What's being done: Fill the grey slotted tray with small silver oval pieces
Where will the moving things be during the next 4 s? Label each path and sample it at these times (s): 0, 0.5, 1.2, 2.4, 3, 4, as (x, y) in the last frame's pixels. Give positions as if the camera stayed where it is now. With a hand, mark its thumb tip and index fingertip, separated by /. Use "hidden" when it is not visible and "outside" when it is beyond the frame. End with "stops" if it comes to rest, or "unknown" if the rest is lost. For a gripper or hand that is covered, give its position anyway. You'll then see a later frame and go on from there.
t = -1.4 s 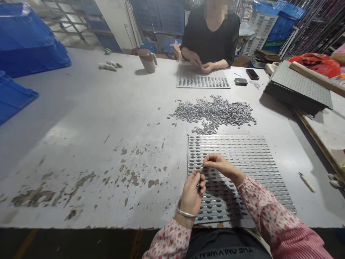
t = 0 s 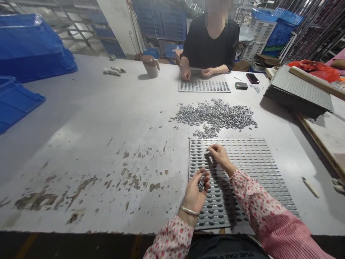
handful of small silver oval pieces: (202, 183) (203, 188) (201, 183) (195, 182) (196, 181) (196, 178)
left hand: (202, 174)/(203, 169) (205, 176)/(204, 173) (201, 173)/(202, 171) (195, 171)/(195, 169) unknown
right hand: (208, 149)/(208, 152) (207, 150)/(208, 152) (207, 147)/(207, 149) (197, 169)/(197, 167) (204, 143)/(203, 145) (200, 166)/(198, 164)

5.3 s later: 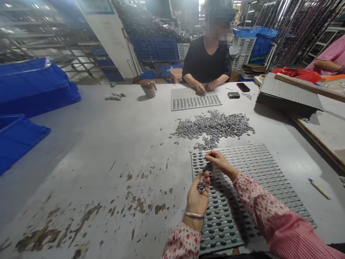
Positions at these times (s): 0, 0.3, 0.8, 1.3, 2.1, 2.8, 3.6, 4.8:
handful of small silver oval pieces: (201, 186) (202, 191) (204, 193) (204, 196) (212, 213) (215, 219) (213, 204) (212, 199)
left hand: (201, 176)/(202, 173) (201, 181)/(203, 177) (203, 184)/(204, 179) (204, 187)/(205, 181) (214, 199)/(213, 198) (214, 205)/(215, 203) (213, 192)/(214, 188) (210, 190)/(212, 185)
right hand: (205, 158)/(205, 162) (206, 150)/(206, 152) (204, 153)/(205, 154) (201, 158)/(201, 158) (218, 201)/(215, 199) (217, 172)/(216, 173) (219, 169)/(219, 171) (216, 169)/(216, 171)

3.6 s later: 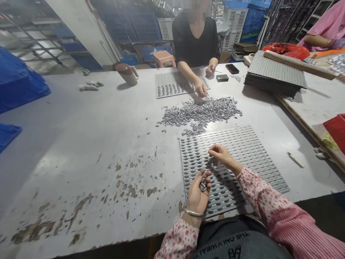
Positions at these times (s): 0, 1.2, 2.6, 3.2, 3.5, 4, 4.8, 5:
handful of small silver oval pieces: (203, 183) (202, 180) (194, 182) (196, 184) (198, 186) (198, 179) stops
left hand: (202, 174)/(204, 171) (200, 172)/(202, 168) (193, 172)/(194, 164) (196, 177)/(197, 172) (197, 178)/(198, 175) (196, 168)/(196, 168) (197, 170)/(198, 166) (198, 172)/(200, 167)
right hand: (208, 153)/(209, 155) (206, 154)/(206, 155) (193, 175)/(191, 172) (203, 147)/(201, 148) (202, 149)/(201, 150) (201, 170)/(198, 167) (203, 147)/(203, 148) (202, 146)/(202, 147)

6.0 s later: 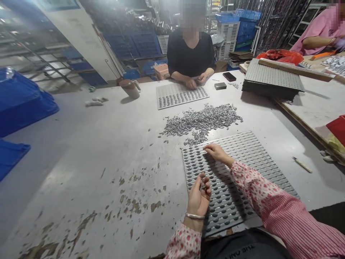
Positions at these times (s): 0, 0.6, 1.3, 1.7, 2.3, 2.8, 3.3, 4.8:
left hand: (201, 177)/(204, 173) (196, 175)/(202, 170) (202, 180)/(203, 174) (203, 181)/(204, 176) (196, 174)/(199, 167) (196, 171)/(199, 164) (206, 177)/(205, 175) (187, 175)/(188, 169)
right hand: (205, 150)/(203, 150) (201, 165)/(201, 164) (206, 146)/(205, 147) (203, 148)/(204, 149) (200, 176)/(199, 173) (197, 180)/(195, 179) (213, 143)/(213, 147) (205, 144)/(204, 146)

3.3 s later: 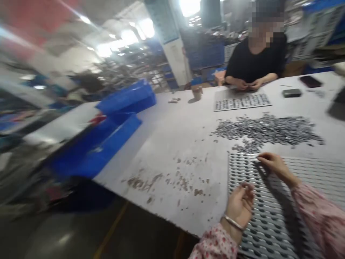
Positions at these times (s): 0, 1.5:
left hand: (247, 190)/(247, 187) (227, 177)/(230, 172)
right hand: (264, 157)/(263, 162) (253, 155)/(251, 156)

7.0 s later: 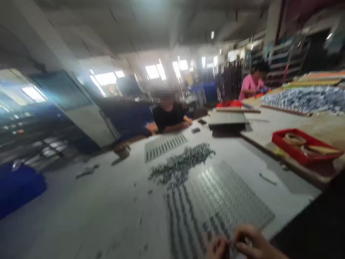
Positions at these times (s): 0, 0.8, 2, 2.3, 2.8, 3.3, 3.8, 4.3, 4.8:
left hand: (223, 225)/(224, 215) outside outside outside outside outside outside outside outside
right hand: (241, 257)/(237, 253) outside outside outside outside outside outside outside outside

